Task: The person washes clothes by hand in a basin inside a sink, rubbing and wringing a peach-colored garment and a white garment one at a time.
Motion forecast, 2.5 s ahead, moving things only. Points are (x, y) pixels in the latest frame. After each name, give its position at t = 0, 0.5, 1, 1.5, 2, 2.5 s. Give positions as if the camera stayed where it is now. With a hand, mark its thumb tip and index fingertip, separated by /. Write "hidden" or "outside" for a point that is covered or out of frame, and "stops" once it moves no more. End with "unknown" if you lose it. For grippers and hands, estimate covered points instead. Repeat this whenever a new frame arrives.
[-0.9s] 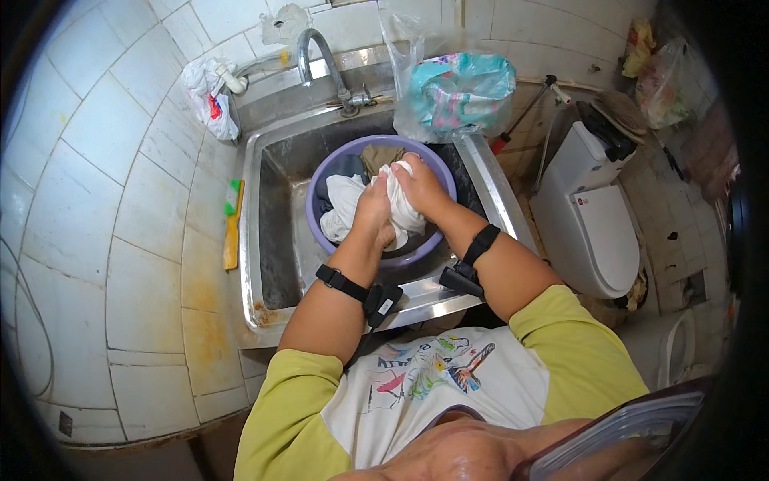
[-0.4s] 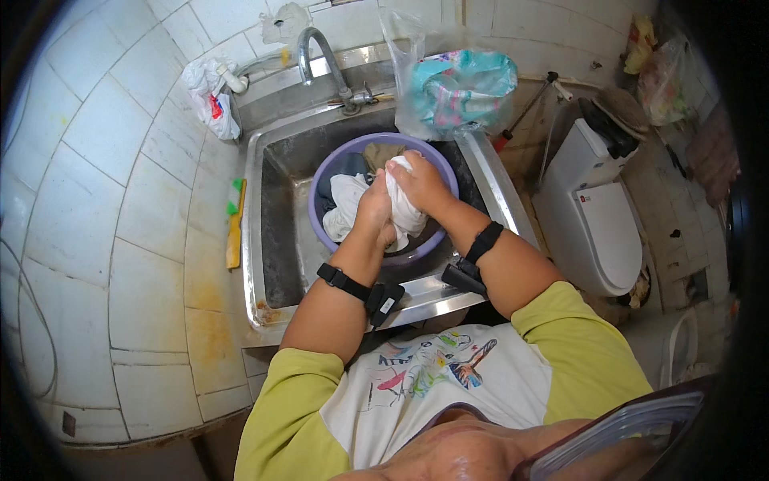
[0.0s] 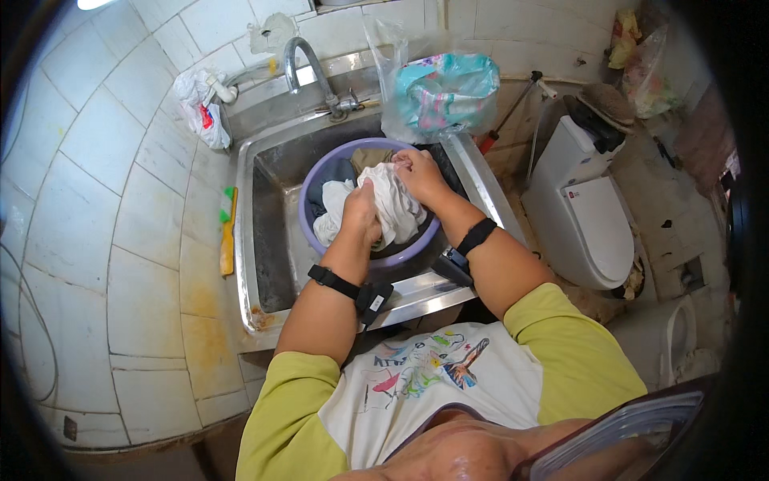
left hand: (366, 179)/(382, 177) (373, 184)/(375, 175) (364, 181)/(374, 177) (382, 211)/(369, 182) (353, 192)/(351, 181) (317, 183)/(310, 175)
right hand: (395, 166)/(398, 157) (447, 90)/(445, 88) (442, 100)/(448, 104) (431, 110)/(434, 112) (445, 83)/(445, 81) (393, 141)/(383, 143)

